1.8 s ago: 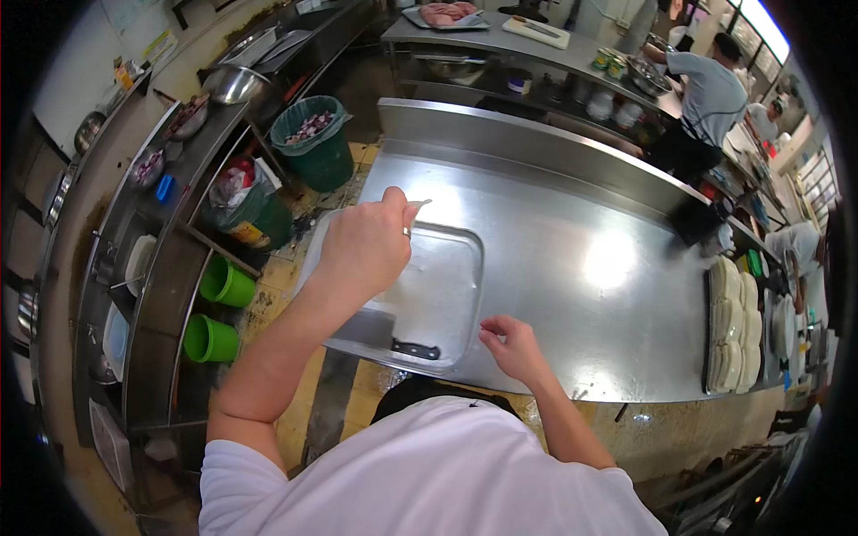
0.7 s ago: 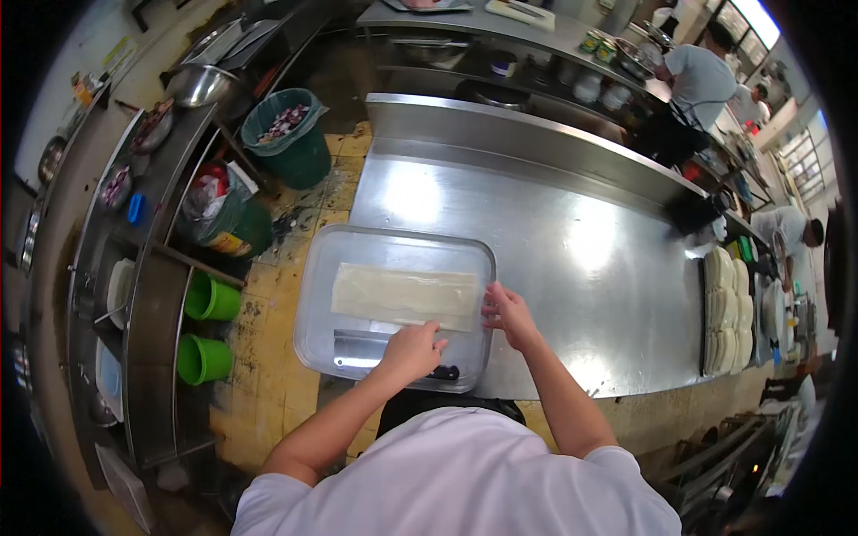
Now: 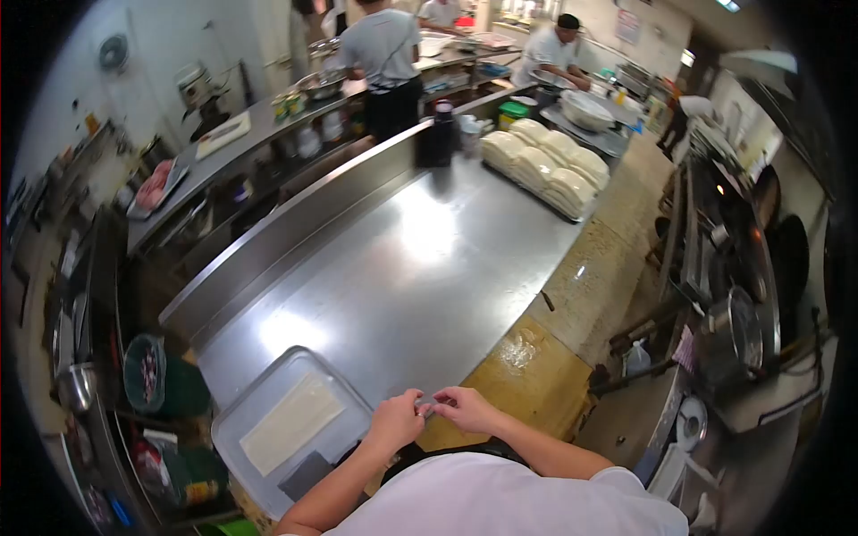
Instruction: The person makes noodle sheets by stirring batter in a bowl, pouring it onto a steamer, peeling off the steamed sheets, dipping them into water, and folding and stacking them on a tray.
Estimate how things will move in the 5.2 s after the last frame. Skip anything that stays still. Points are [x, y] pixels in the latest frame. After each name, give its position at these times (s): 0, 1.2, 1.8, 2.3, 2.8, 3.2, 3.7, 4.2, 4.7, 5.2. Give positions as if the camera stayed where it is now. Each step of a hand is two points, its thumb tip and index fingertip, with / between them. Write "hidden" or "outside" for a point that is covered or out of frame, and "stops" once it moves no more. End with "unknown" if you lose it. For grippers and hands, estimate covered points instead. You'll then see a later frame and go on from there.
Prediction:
long metal ladle with wooden handle: hidden [769, 325] [751, 323] [761, 323] [762, 339] [751, 328] [752, 328] [753, 334] [751, 328] [749, 328]
left hand: [427, 406]/[418, 396] [726, 343]/[724, 338] [739, 319]/[743, 313] [733, 326]/[735, 324] [733, 328]/[735, 326] [734, 327]/[735, 325] [734, 325]/[738, 318] [737, 310]/[741, 303] [735, 328]/[737, 325] [735, 328]/[737, 325]
right hand: [435, 407]/[436, 398] [761, 351]/[765, 346] [759, 355]/[763, 346] [773, 342]/[774, 354] [764, 363]/[766, 369] [751, 364]/[752, 362] [762, 357]/[763, 360] [760, 363]/[762, 366] [750, 363]/[751, 361] [748, 359]/[749, 360]

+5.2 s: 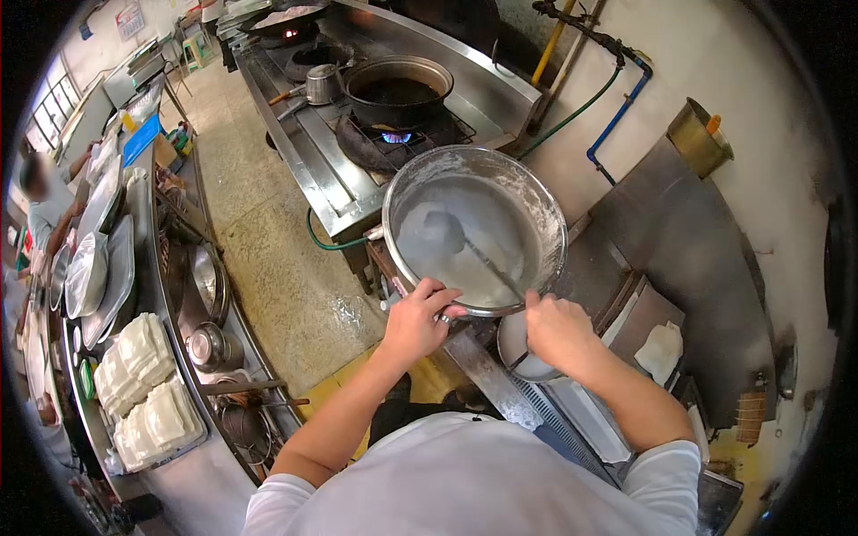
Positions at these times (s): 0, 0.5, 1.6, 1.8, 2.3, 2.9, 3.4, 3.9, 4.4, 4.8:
long metal ladle with wooden handle: [485, 261] [482, 275] [490, 280] [501, 250] [487, 286] [510, 249] [505, 260] [546, 310] stops
left hand: [461, 312]/[459, 294] [462, 311]/[458, 296] [462, 314]/[457, 297] [463, 311]/[458, 296] [463, 311]/[458, 298] [458, 310]/[458, 296] [462, 310]/[462, 294] [517, 364]/[525, 350] [587, 442]/[593, 426] [579, 460]/[587, 442]
right hand: [540, 322]/[543, 308] [539, 327]/[541, 314] [553, 327]/[554, 320] [555, 315]/[555, 313] [537, 315]/[536, 328] [541, 364]/[552, 343] [536, 309]/[540, 299] [558, 378]/[574, 354] [588, 442]/[588, 431] [593, 461]/[593, 450]

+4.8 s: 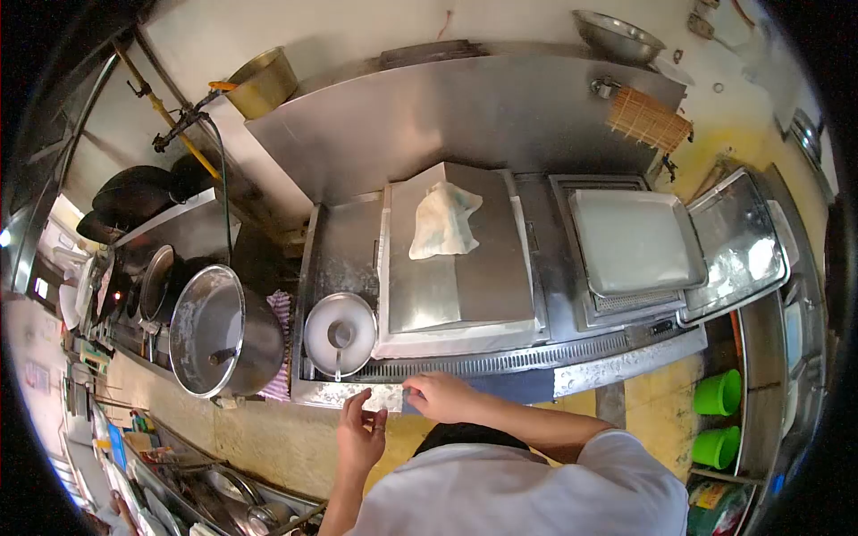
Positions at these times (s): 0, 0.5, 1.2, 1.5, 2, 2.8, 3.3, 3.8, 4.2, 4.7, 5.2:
peaked steel steamer lid: [453, 249] [453, 249] [453, 249] [453, 249] [453, 249] [453, 249] [453, 249] [453, 249] [453, 249] [447, 253] [384, 242]
small white towel with blue stain: [444, 221] [444, 221] [444, 221] [444, 221] [444, 221] [444, 221] [444, 221] [444, 221] [444, 221] [439, 222] [384, 224]
left hand: [383, 413]/[369, 394] [431, 449]/[420, 432] [567, 385]/[555, 374] [603, 351]/[594, 340] [655, 379]/[670, 350] [669, 371]/[684, 351] [456, 389]/[479, 375] [371, 448]/[371, 441] [392, 437]/[390, 430] [388, 432]/[386, 427] [369, 445]/[368, 438]
right hand: [410, 400]/[406, 388] [474, 422]/[472, 410] [599, 281]/[597, 278] [594, 283]/[592, 283] [599, 284]/[597, 284] [589, 272]/[591, 276] [480, 391]/[466, 396] [405, 400]/[403, 373] [449, 242]/[464, 232] [442, 217]/[454, 212] [386, 245]/[403, 232]

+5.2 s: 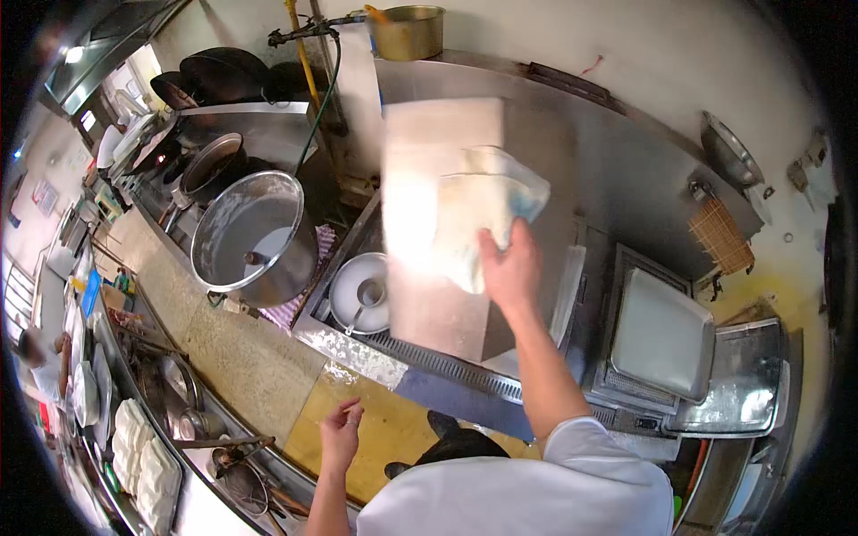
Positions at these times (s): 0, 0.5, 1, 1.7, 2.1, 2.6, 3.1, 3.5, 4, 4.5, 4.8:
peaked steel steamer lid: [469, 230] [249, 388] [222, 508] outside outside stops
small white towel with blue stain: [485, 214] [233, 431] [221, 529] outside outside stops
left hand: [359, 408]/[360, 401] [281, 518]/[282, 509] outside outside outside outside outside outside [507, 504]/[502, 492] [521, 469]/[522, 460] [469, 447]/[472, 439]
right hand: [485, 234]/[503, 230] [274, 460]/[270, 450] [230, 533]/[221, 527] outside outside [199, 521]/[190, 510] [279, 526]/[270, 508] outside outside unknown

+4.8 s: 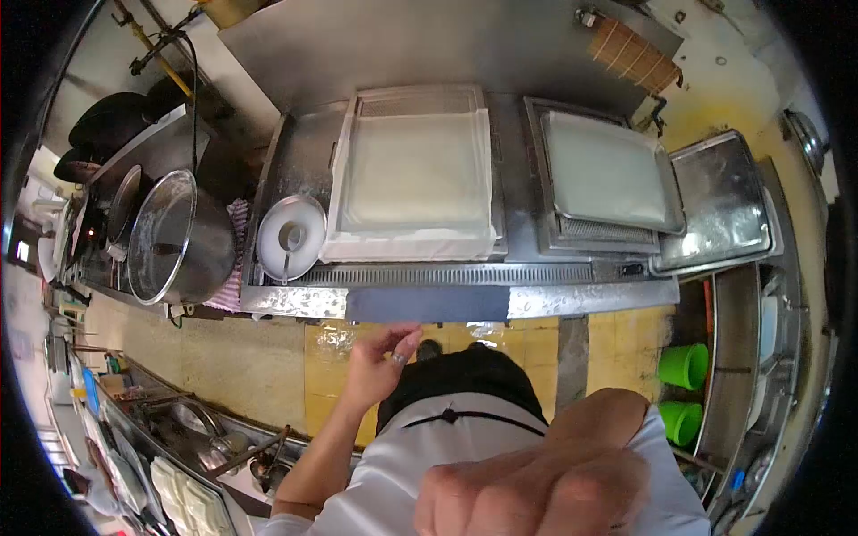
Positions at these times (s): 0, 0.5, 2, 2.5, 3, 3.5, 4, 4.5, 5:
large white steaming cloth: [413, 182] [413, 182] [420, 189] [396, 171] [338, 326] outside outside outside outside
thin translucent noodle sheet: [414, 176] [414, 176] [419, 190] [397, 180] hidden hidden hidden hidden outside
left hand: [409, 341]/[411, 332] [430, 307]/[431, 298] [348, 110]/[344, 116] [274, 156]/[271, 146] [197, 462]/[200, 460] unknown
right hand: outside [500, 516]/[495, 495] [488, 108]/[489, 109] [516, 96]/[514, 92] [418, 108]/[433, 110] unknown

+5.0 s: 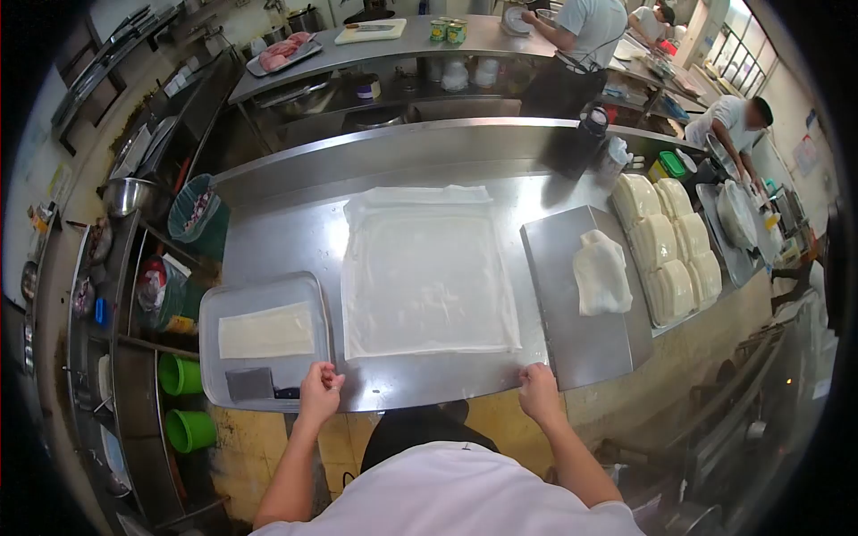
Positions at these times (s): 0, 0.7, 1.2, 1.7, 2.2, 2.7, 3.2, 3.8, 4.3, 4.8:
large white steaming cloth: [426, 275] [424, 273] [423, 267] [423, 272] [426, 289] [422, 287] [425, 313] [434, 327] stops
left hand: [340, 377]/[331, 370] [406, 222]/[392, 204] [356, 221]/[349, 204] [340, 219]/[340, 213] [356, 277]/[358, 259] [354, 245]/[351, 242] [348, 366]/[347, 361] [466, 418]/[473, 402] [448, 505]/[465, 502] outside
right hand: [525, 378]/[525, 377] [448, 211]/[462, 201] [490, 214]/[502, 200] [490, 205]/[489, 203] [468, 240]/[474, 225] [471, 250]/[475, 233] [501, 347]/[495, 335] [516, 420]/[523, 403] [466, 520]/[483, 514] outside

